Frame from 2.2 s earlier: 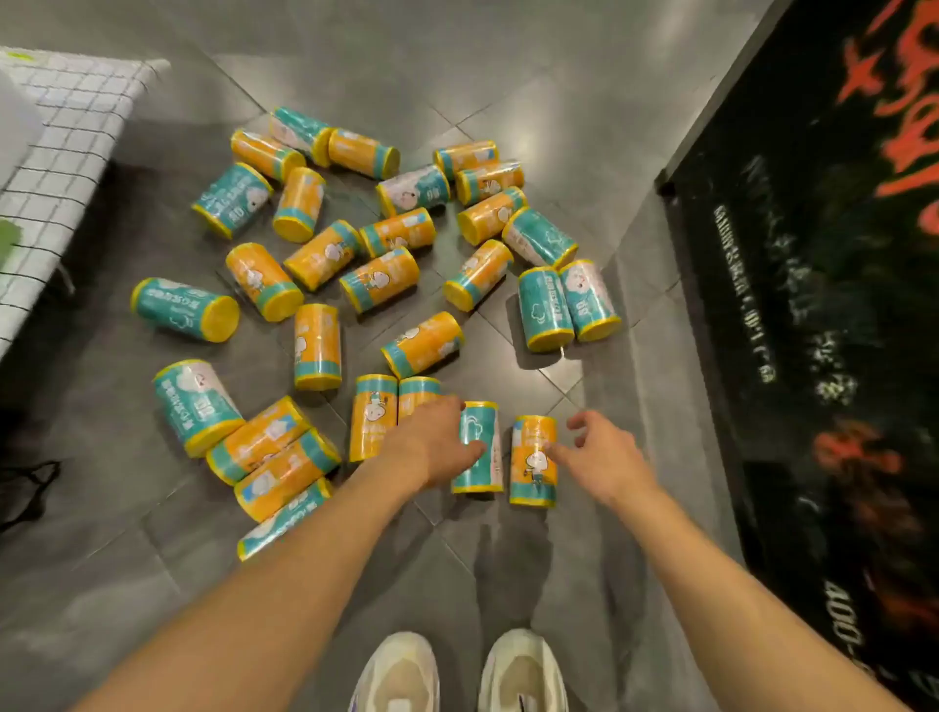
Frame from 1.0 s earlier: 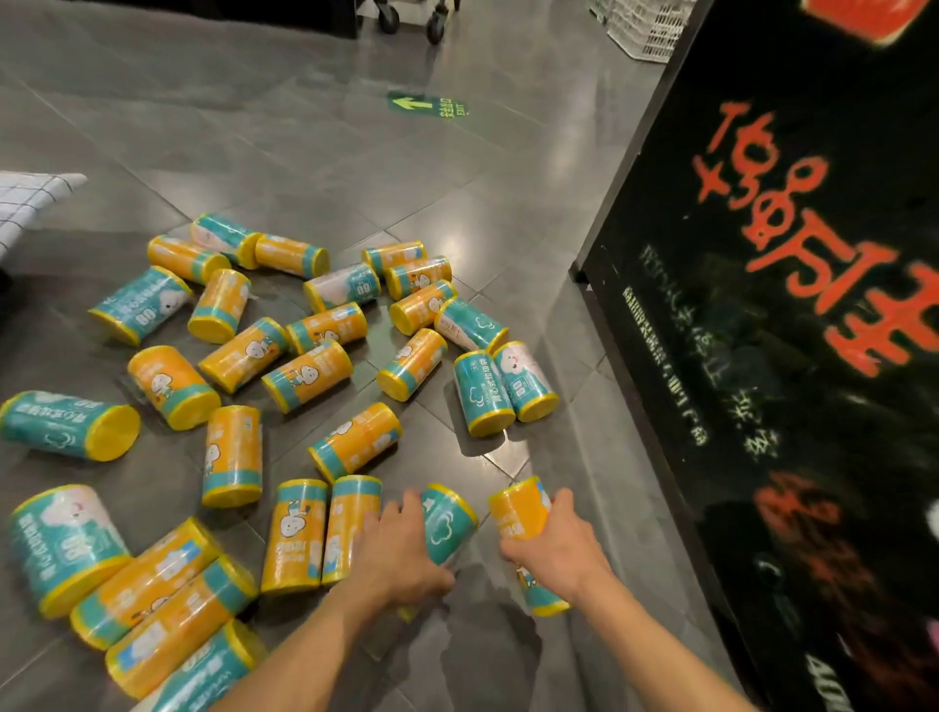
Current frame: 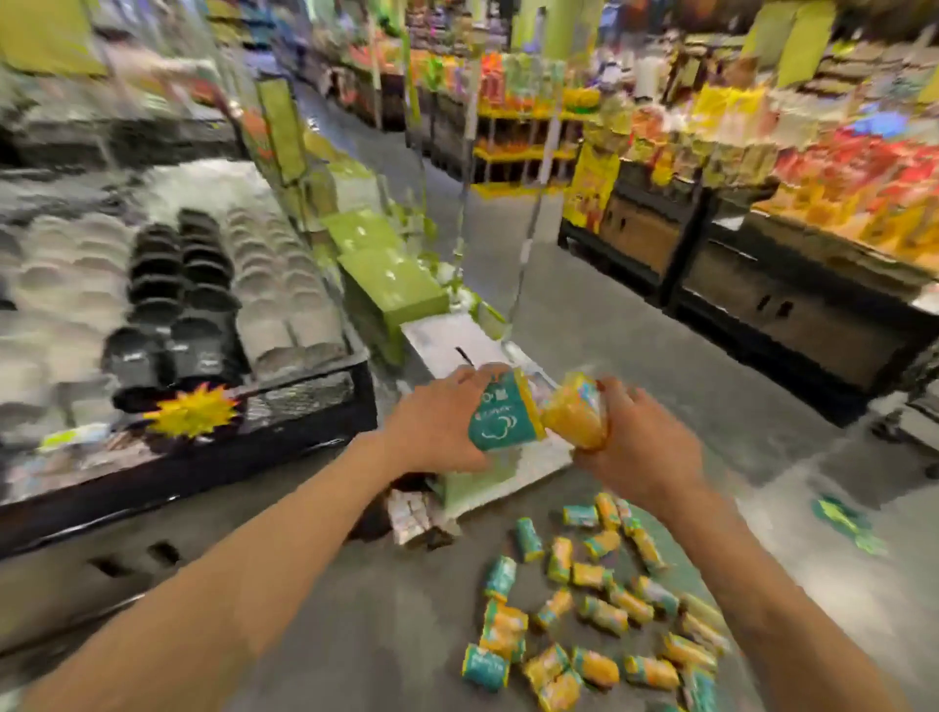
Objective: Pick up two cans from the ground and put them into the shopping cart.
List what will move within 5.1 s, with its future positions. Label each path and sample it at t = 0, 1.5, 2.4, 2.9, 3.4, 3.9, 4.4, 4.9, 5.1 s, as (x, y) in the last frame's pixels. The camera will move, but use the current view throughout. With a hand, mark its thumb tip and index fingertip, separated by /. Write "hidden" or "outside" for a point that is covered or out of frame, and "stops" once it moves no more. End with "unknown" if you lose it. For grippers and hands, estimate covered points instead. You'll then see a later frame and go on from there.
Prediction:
teal can with yellow lid: (499, 413) hidden hidden outside outside outside outside hidden hidden
orange can with teal band: (575, 411) hidden outside outside outside outside outside hidden hidden

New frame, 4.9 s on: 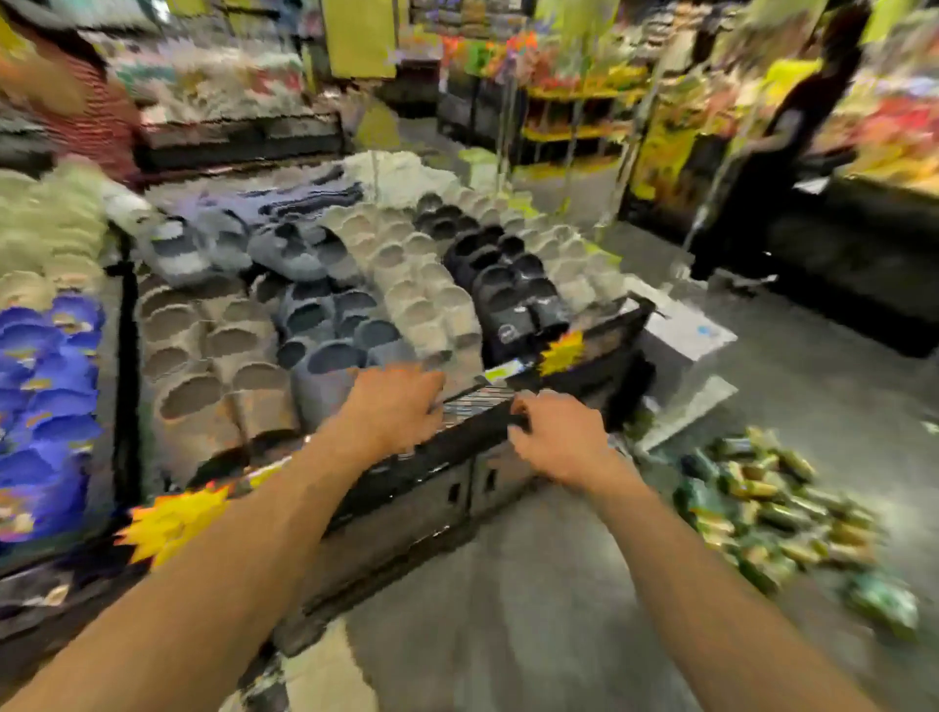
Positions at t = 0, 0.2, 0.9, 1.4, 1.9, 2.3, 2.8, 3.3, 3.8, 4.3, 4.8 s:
orange can with teal band: (777, 572) (777, 572) (777, 572) (777, 572) (777, 572) (777, 572) (777, 572) (777, 572) (787, 582) (804, 554) (936, 425)
orange can with teal band: hidden hidden (797, 590) (797, 590) (797, 590) (797, 590) (794, 593) (801, 604) (855, 580) (871, 568) outside
left hand: (443, 402)/(433, 386) (704, 430)/(689, 410) outside outside outside (854, 531)/(845, 524) (794, 542)/(790, 534) (790, 541)/(786, 533) (814, 591)/(783, 561) (823, 564)/(803, 540) outside/(937, 407)
right hand: (507, 425)/(513, 410) (776, 471)/(785, 467) outside outside outside (880, 553)/(881, 547) (809, 589)/(797, 573) (808, 613)/(799, 587) (841, 568)/(856, 562) (859, 550)/(874, 551) outside

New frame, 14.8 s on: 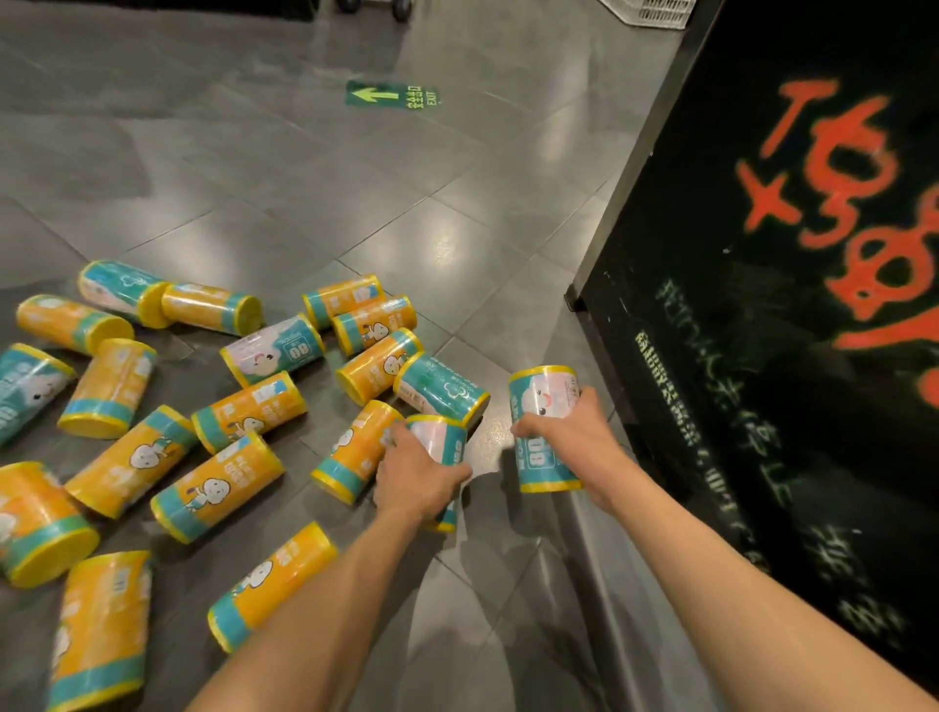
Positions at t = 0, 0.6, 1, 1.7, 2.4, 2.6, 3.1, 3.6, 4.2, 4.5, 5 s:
teal can with yellow lid: (434, 470) outside hidden hidden hidden hidden hidden hidden hidden hidden hidden
teal can with cloud face: (547, 429) outside hidden hidden hidden hidden hidden hidden hidden hidden hidden

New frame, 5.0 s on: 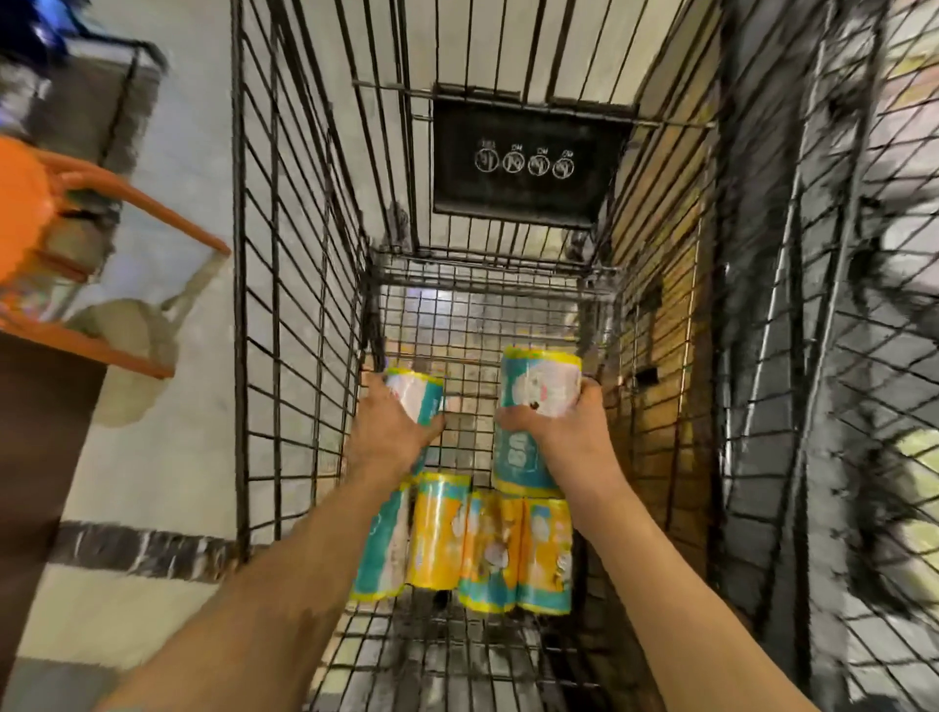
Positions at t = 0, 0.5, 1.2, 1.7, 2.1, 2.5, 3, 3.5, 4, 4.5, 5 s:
teal can with yellow lid: (408, 418) (394, 434) (387, 439) (375, 461) (375, 461) hidden hidden hidden hidden hidden hidden
teal can with cloud face: (536, 421) (482, 414) (441, 431) (438, 448) (438, 448) hidden hidden hidden hidden hidden hidden
left hand: (451, 419)/(389, 388) (429, 425)/(371, 407) (370, 429)/(389, 379) (400, 428)/(412, 352) unknown
right hand: (496, 418)/(549, 383) (448, 411)/(498, 383) (435, 438)/(474, 410) (576, 500)/(589, 441) unknown

